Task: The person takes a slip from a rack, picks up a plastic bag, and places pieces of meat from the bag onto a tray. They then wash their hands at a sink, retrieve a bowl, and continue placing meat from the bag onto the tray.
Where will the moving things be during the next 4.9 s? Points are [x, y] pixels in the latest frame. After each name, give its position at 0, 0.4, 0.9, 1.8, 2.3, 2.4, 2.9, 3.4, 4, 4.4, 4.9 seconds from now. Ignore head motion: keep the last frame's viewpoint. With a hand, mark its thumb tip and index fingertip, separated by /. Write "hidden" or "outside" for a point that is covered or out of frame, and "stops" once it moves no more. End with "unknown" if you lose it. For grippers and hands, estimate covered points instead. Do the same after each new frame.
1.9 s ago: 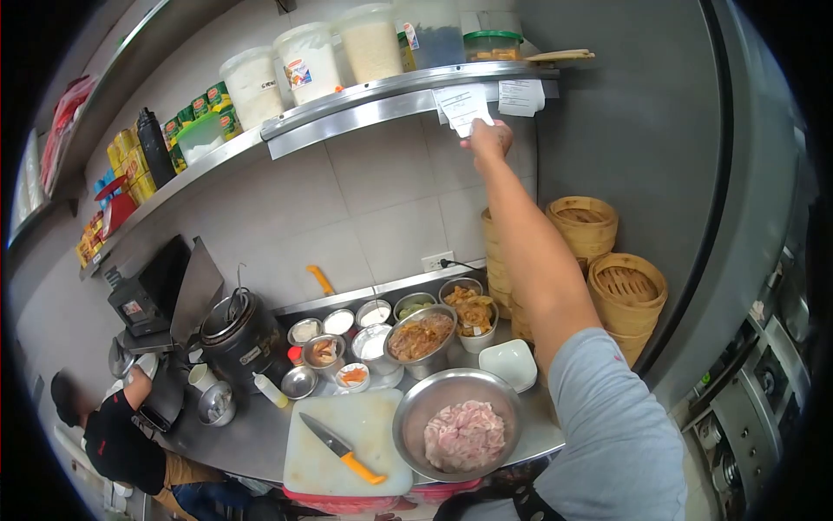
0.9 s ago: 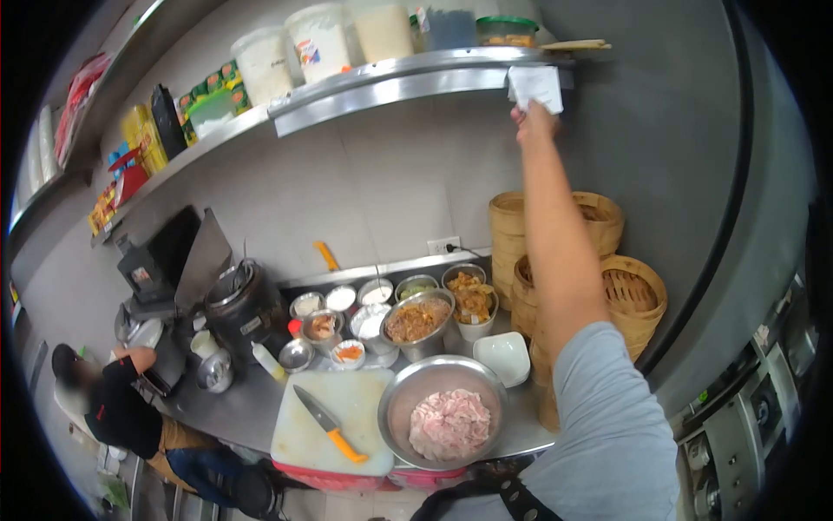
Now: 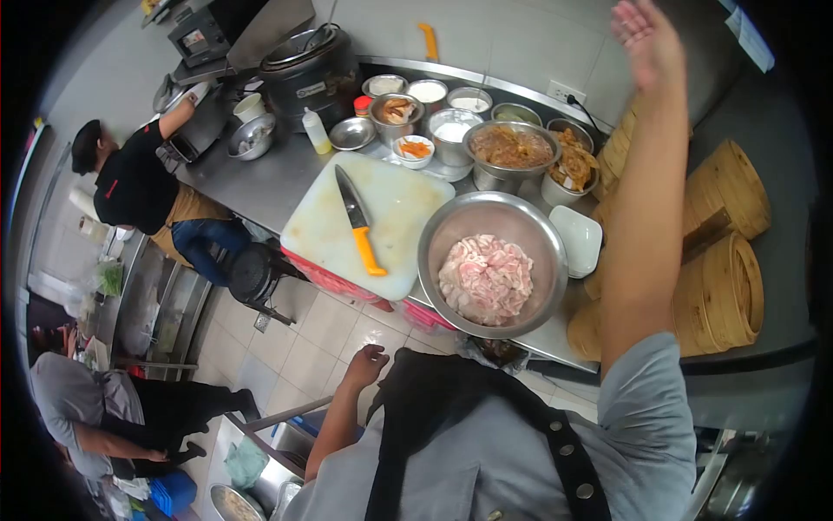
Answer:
left hand: [386, 355]/[380, 349] [389, 366]/[382, 362] [399, 425]/[390, 419] outside outside outside [301, 489]/[302, 494] [267, 418]/[265, 418] [183, 380]/[186, 381] [181, 376]/[185, 375] [220, 406]/[225, 404]
right hand: [648, 7]/[637, 4] [527, 214]/[528, 205] [487, 214]/[489, 202] [354, 475]/[345, 460] [386, 441]/[389, 440] [388, 440]/[391, 437] [356, 392]/[362, 388] [299, 361]/[306, 358] [294, 301]/[296, 296] [233, 292]/[236, 290] [142, 342]/[145, 342]

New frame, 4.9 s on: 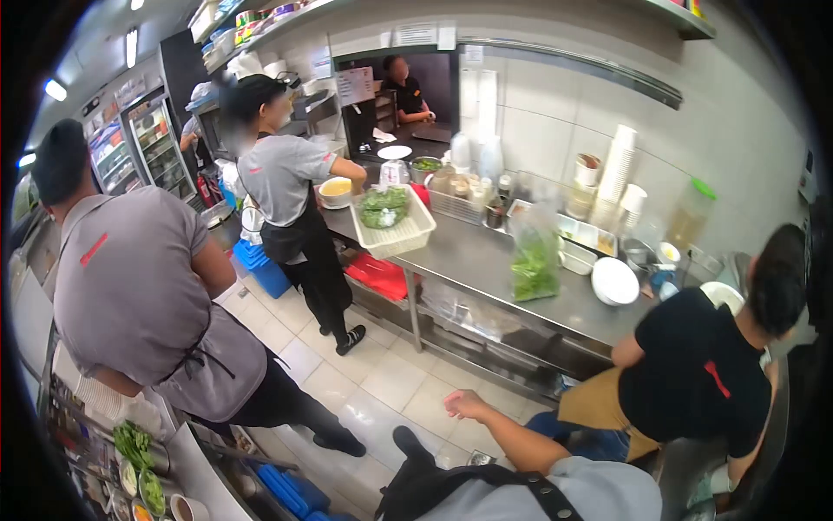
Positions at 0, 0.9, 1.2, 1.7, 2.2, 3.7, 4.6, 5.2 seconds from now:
clear plastic bag: [491, 156] [491, 156] [462, 155] [468, 121] [464, 160] [456, 104] [361, 267] [352, 363]
left hand: [365, 516]/[369, 520] [344, 345]/[347, 351] [342, 341]/[347, 348] [335, 331]/[339, 340] [343, 332]/[347, 340] [348, 338]/[352, 345] [351, 243]/[348, 246] [304, 350]/[310, 343]
right hand: [447, 401]/[448, 401] [457, 146]/[462, 146] [460, 130]/[465, 129] [470, 91]/[470, 92] [457, 136]/[464, 135] [471, 79]/[469, 79] [382, 189]/[375, 198] [382, 242]/[374, 238]

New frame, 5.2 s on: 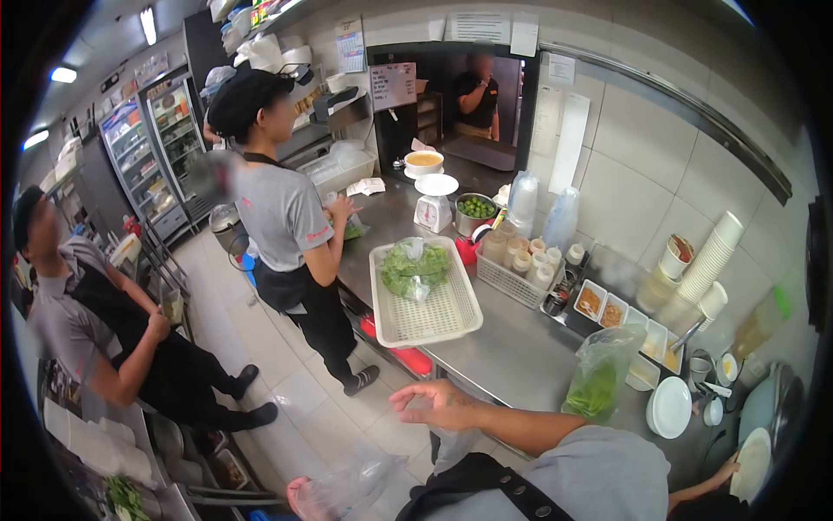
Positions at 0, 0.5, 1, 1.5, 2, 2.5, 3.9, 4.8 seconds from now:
clear plastic bag: [354, 485] [388, 484] [377, 444] [370, 388] [379, 353] [473, 253] [336, 486] hidden
left hand: [296, 487]/[302, 482] [356, 462]/[354, 460] [344, 430]/[345, 428] [383, 416]/[389, 417] [398, 395]/[404, 398] [400, 388]/[406, 394] [315, 491]/[310, 490] unknown
right hand: [403, 420]/[392, 394] [416, 458]/[413, 452] [405, 408]/[404, 408] [403, 348]/[401, 351] [418, 298]/[413, 302] [496, 263]/[495, 264] [324, 453]/[323, 451] unknown

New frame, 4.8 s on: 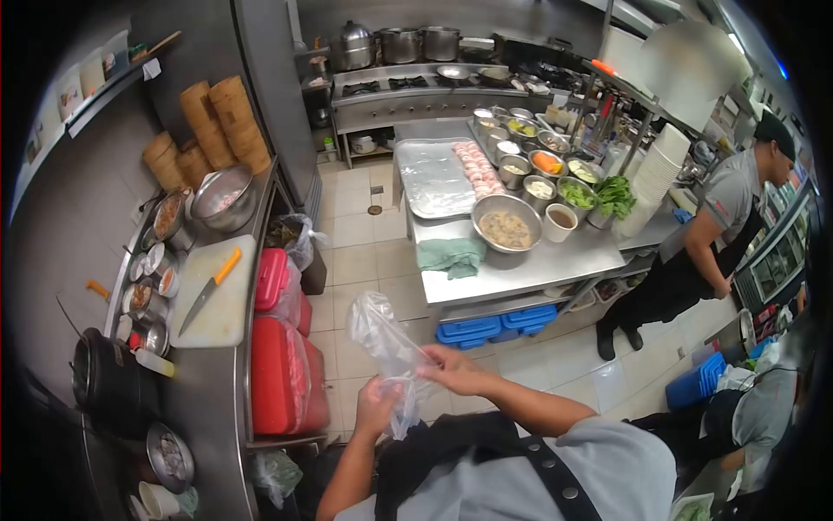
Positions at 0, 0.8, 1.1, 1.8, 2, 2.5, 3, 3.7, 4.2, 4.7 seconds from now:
clear plastic bag: [387, 341] [304, 239] [332, 201] [350, 141] [353, 142] [328, 170] [350, 151] [378, 140] hidden hidden
left hand: [399, 381]/[400, 374] [306, 276]/[308, 274] [318, 223]/[323, 224] [345, 137]/[349, 137] [351, 138]/[354, 137] [339, 167]/[335, 172] [357, 151]/[356, 153] [382, 139]/[382, 141] [393, 144]/[392, 147] [422, 143]/[419, 147]
right hand: [418, 369]/[415, 352] [324, 252]/[325, 244] [342, 215]/[340, 217] [355, 133]/[373, 135] [417, 125]/[428, 128] [492, 111]/[500, 115] [482, 94]/[485, 99] [475, 105]/[478, 105] [473, 105]/[476, 107] [473, 97]/[476, 100]

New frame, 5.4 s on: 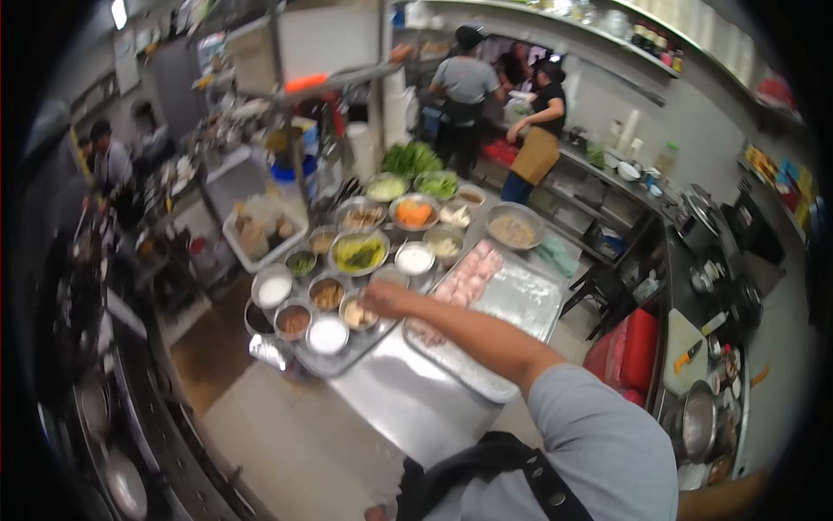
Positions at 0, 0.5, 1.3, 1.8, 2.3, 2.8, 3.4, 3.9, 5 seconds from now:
clear plastic bag: hidden [396, 515] [395, 519] [397, 518] [382, 511] [374, 499] [361, 478] [427, 474] [564, 425]
left hand: [375, 491]/[376, 492] [385, 503]/[389, 506] [383, 507]/[385, 509] [386, 508]/[388, 510] [387, 498]/[391, 501] [363, 477]/[368, 479] [347, 475]/[354, 473] [382, 478]/[390, 473] [568, 425]/[562, 415]
right hand: [357, 301]/[368, 302] [350, 298]/[352, 295] [341, 301]/[343, 301] [338, 300]/[341, 299] [348, 295]/[350, 295] [360, 285]/[362, 284] [366, 438]/[340, 404] [453, 447]/[438, 439] [576, 430]/[563, 409]

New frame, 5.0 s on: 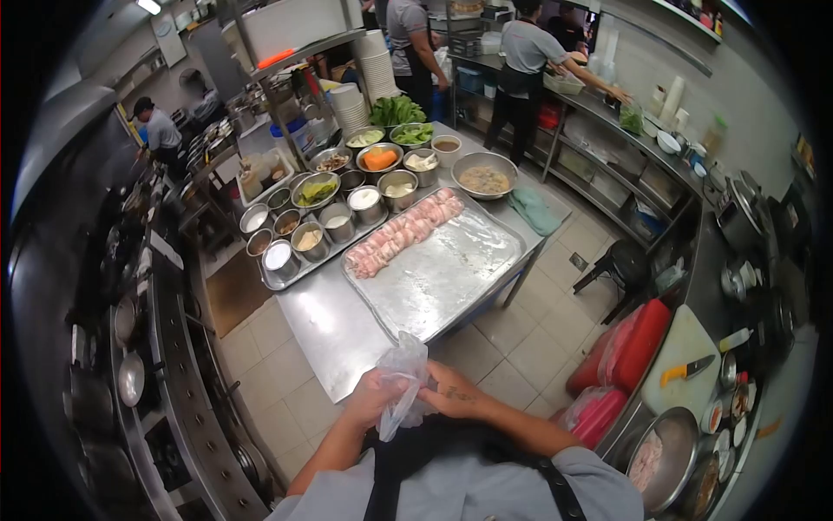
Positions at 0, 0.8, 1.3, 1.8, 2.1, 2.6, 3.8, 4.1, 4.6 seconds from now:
clear plastic bag: [404, 378] [282, 344] [287, 340] [319, 268] [342, 175] [329, 146] [316, 176] [319, 116] hidden
crumpled clear plastic bag: hidden hidden hidden [282, 371] [280, 394] [281, 411] [291, 373] [289, 348] [272, 340]
left hand: [403, 378]/[410, 367] [287, 341]/[290, 333] [282, 342]/[284, 329] [270, 348]/[271, 341] [262, 374]/[261, 366] [258, 397]/[255, 390] [281, 349]/[278, 340] [282, 334]/[273, 321] [258, 324]/[256, 317]
right hand: [414, 389]/[413, 361] [289, 346]/[300, 333] [302, 315]/[309, 314] [335, 273]/[339, 278] [354, 183]/[358, 189] [333, 150]/[336, 154] [336, 163]/[347, 161] [327, 129]/[331, 130] [292, 171]/[295, 178]

